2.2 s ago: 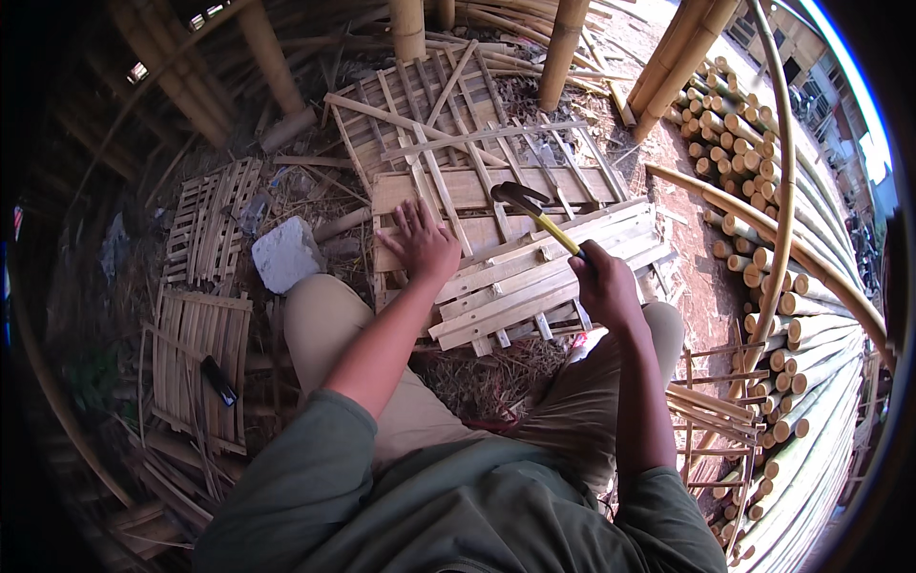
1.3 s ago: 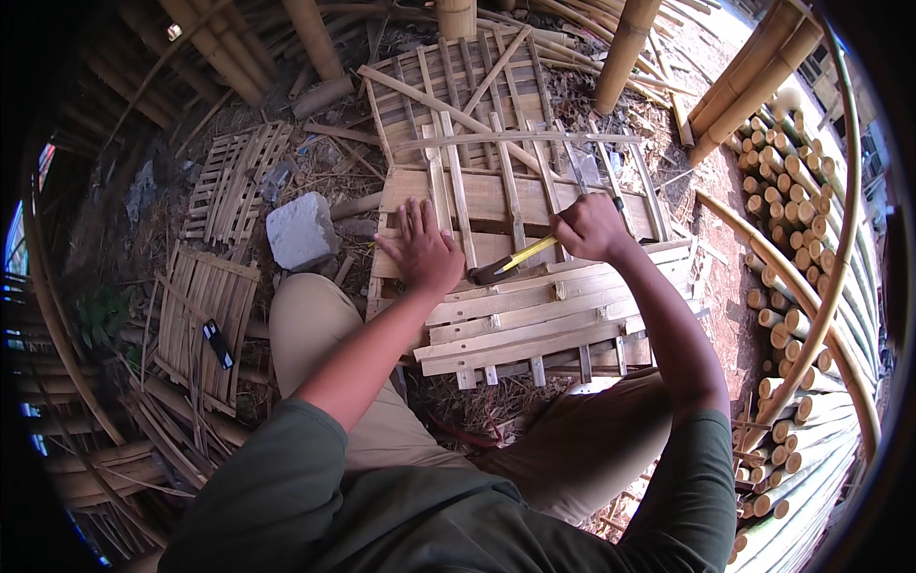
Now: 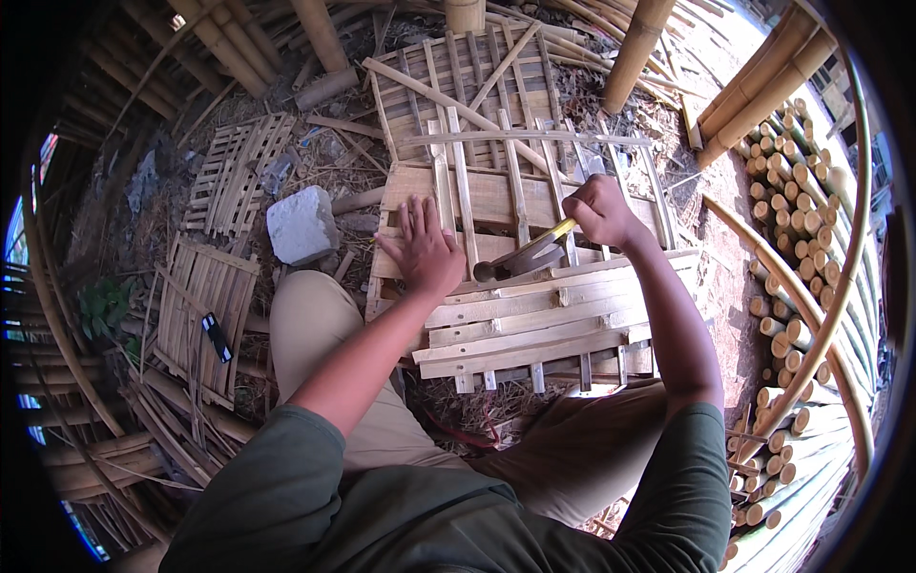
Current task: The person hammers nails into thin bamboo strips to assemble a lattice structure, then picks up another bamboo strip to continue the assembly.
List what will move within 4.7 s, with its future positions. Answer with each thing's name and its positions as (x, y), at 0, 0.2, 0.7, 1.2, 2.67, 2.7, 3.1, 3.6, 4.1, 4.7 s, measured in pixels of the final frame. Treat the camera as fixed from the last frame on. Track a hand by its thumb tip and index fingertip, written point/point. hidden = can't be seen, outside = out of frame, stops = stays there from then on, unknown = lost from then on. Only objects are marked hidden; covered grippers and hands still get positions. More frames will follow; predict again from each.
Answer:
claw hammer with yellow and black handle: (558, 231) (539, 251) (544, 240) (552, 240) (554, 238) (555, 241) (576, 224) (542, 249) (552, 238) (536, 243)

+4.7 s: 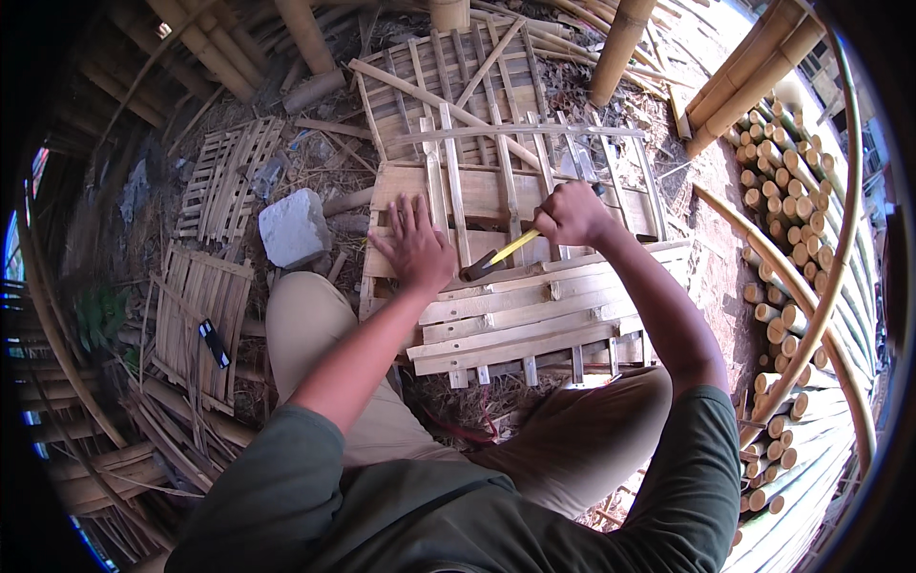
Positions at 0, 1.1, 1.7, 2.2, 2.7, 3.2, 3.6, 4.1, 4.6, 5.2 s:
claw hammer with yellow and black handle: (527, 238) (520, 338) (503, 343) (514, 339) (511, 339) (501, 341) (502, 339) (522, 334) (520, 336) (508, 333)
right hand: (544, 215)/(560, 223) (512, 365)/(514, 375) (497, 368)/(508, 373) (505, 368)/(512, 373) (502, 368)/(512, 372) (501, 369)/(514, 373) (500, 366)/(512, 369) (512, 357)/(523, 364) (515, 359)/(524, 369) (506, 352)/(518, 363)

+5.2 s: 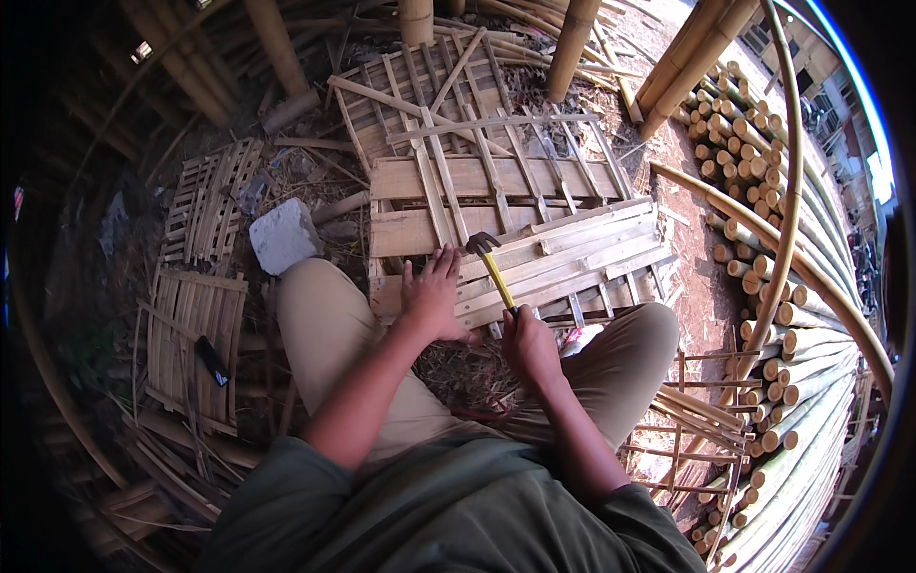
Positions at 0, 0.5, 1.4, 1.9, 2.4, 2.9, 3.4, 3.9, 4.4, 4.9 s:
claw hammer with yellow and black handle: (507, 297) (512, 293) (515, 285) (526, 281) (543, 253) (564, 199) (545, 209) (546, 197) (547, 215) (528, 242)
left hand: (470, 342)/(454, 250) (452, 346)/(454, 255) (439, 326)/(450, 258) (437, 324)/(451, 258) (447, 274)/(443, 242) (450, 279)/(428, 251) (446, 275)/(427, 254) (440, 211)/(418, 185) (437, 212)/(412, 185) (434, 206)/(416, 183)
right hand: (508, 313)/(520, 324) (514, 312)/(528, 320) (513, 311)/(525, 322) (517, 305)/(531, 313) (543, 275)/(553, 294) (567, 213)/(581, 225) (551, 220)/(567, 226) (553, 214)/(560, 213) (551, 207)/(563, 236) (536, 227)/(548, 246)

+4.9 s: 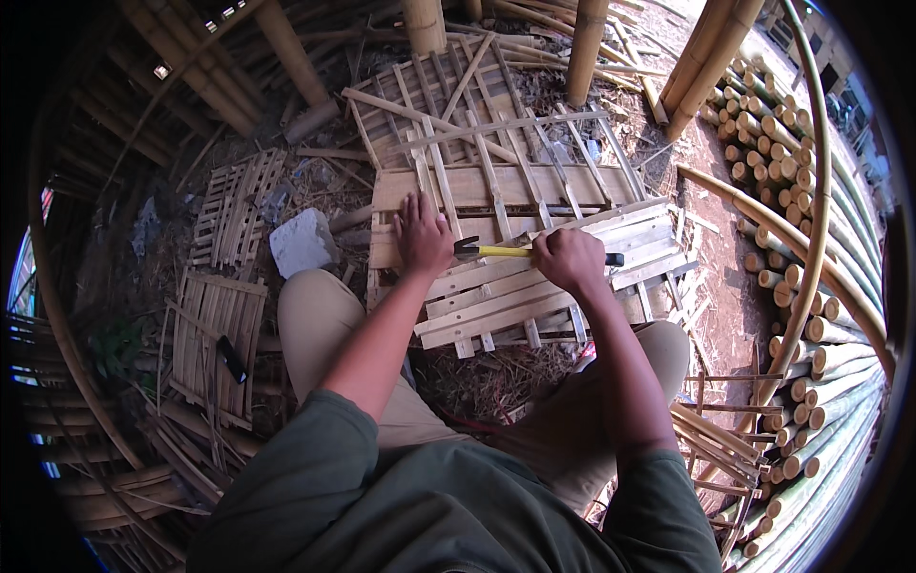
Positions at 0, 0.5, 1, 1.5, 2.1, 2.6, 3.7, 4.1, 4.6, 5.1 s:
claw hammer with yellow and black handle: (531, 252) (529, 251) (534, 249) (543, 252) (541, 259) (590, 214) (545, 189) stops
left hand: (439, 215)/(422, 193) (433, 213)/(420, 193) (428, 212)/(419, 194) (428, 211)/(419, 194) (428, 211)/(419, 193) (453, 267)/(426, 260) (456, 295)/(424, 271) (456, 293)/(423, 267) (458, 264)/(431, 243) (457, 264)/(433, 239)
right hand: (538, 237)/(553, 257) (538, 229)/(553, 250) (538, 230)/(553, 250) (537, 232)/(552, 251) (533, 239)/(548, 256) (566, 216)/(576, 241) (559, 231)/(577, 236) stops

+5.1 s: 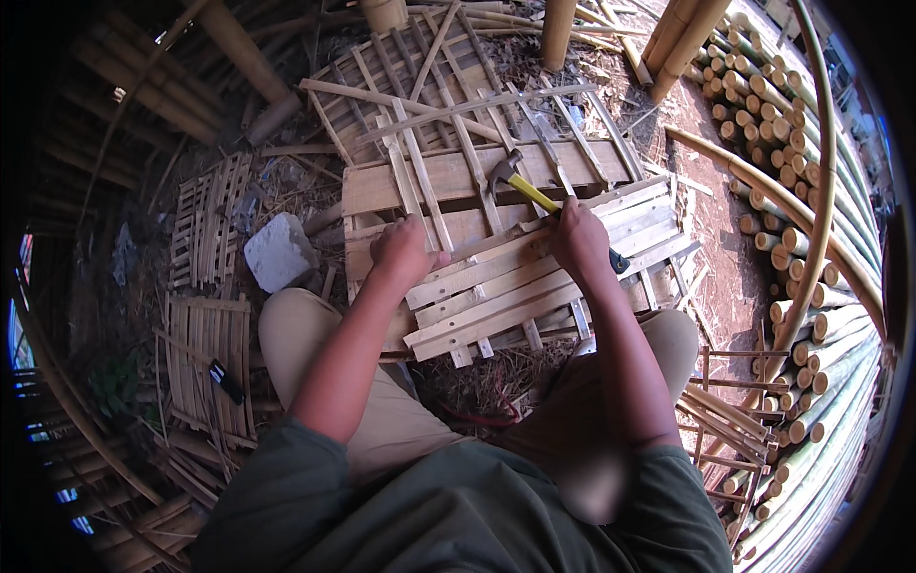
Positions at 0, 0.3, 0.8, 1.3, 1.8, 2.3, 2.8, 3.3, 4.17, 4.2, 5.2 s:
claw hammer with yellow and black handle: (550, 206) (549, 204) (549, 209) (549, 205) (502, 193) stops
half-slatted bamboo lattice panel: (517, 231) (518, 227) (516, 228) (514, 221) (518, 217) (519, 215) (503, 204) (494, 196) (492, 202) (492, 202) (490, 195)
left hand: (444, 260)/(415, 235) (449, 258)/(415, 233) (449, 254)/(407, 218) (447, 245)/(415, 218) (500, 300)/(496, 229) (494, 335)/(517, 258) (445, 301)/(477, 232) (408, 285)/(434, 223) (501, 277)/(457, 191) (500, 277)/(456, 191) (569, 261)/(579, 232)
right hand: (550, 221)/(568, 216) (555, 223)/(567, 215) (548, 225)/(566, 213) (548, 223)/(566, 210) (595, 206)/(621, 203) (661, 223)/(680, 231) (659, 233)/(671, 247) (608, 258)/(637, 259) (567, 272)/(625, 214) (567, 272)/(624, 213) (671, 303)/(677, 308)

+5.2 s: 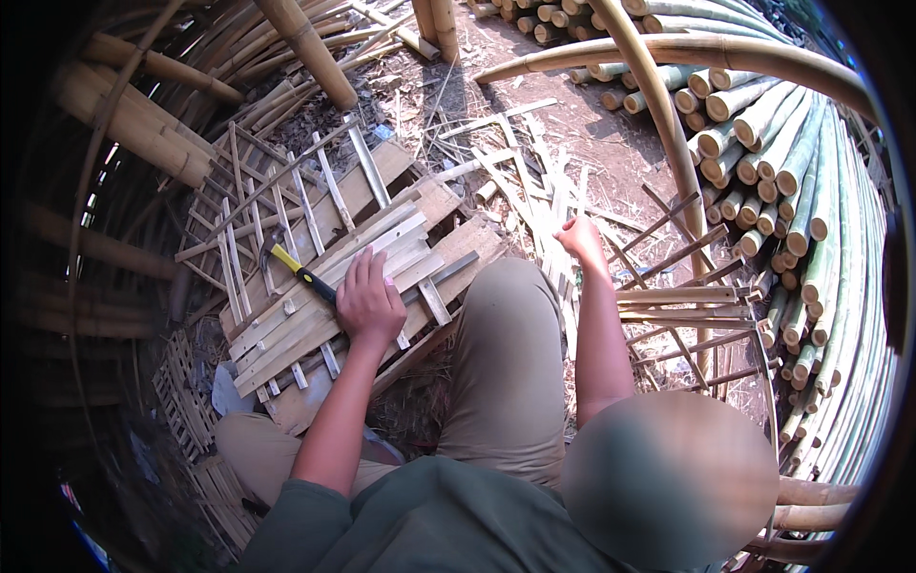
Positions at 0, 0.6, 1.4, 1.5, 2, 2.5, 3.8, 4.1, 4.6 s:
claw hammer with yellow and black handle: (302, 272) (302, 272) (302, 272) (302, 272) (302, 272) (302, 272) (305, 271) (312, 258) (336, 169)
long flat bamboo strip: hidden (552, 267) (562, 270) (553, 268) (561, 245) (418, 98) (227, 270) stops
left hand: (388, 282)/(382, 252) (381, 286)/(377, 256) (385, 285)/(381, 255) (386, 285)/(381, 255) (387, 282)/(381, 255) (365, 275)/(346, 236) (221, 300)/(215, 274) (217, 301)/(213, 277) (223, 297)/(220, 273)
right hand: (551, 233)/(564, 232) (559, 297)/(556, 301) (536, 303)/(542, 305) (538, 299)/(542, 301) (570, 259)/(558, 264) (480, 152)/(482, 175) (330, 298)/(354, 272) (344, 267)/(354, 259) (341, 205)/(363, 210)

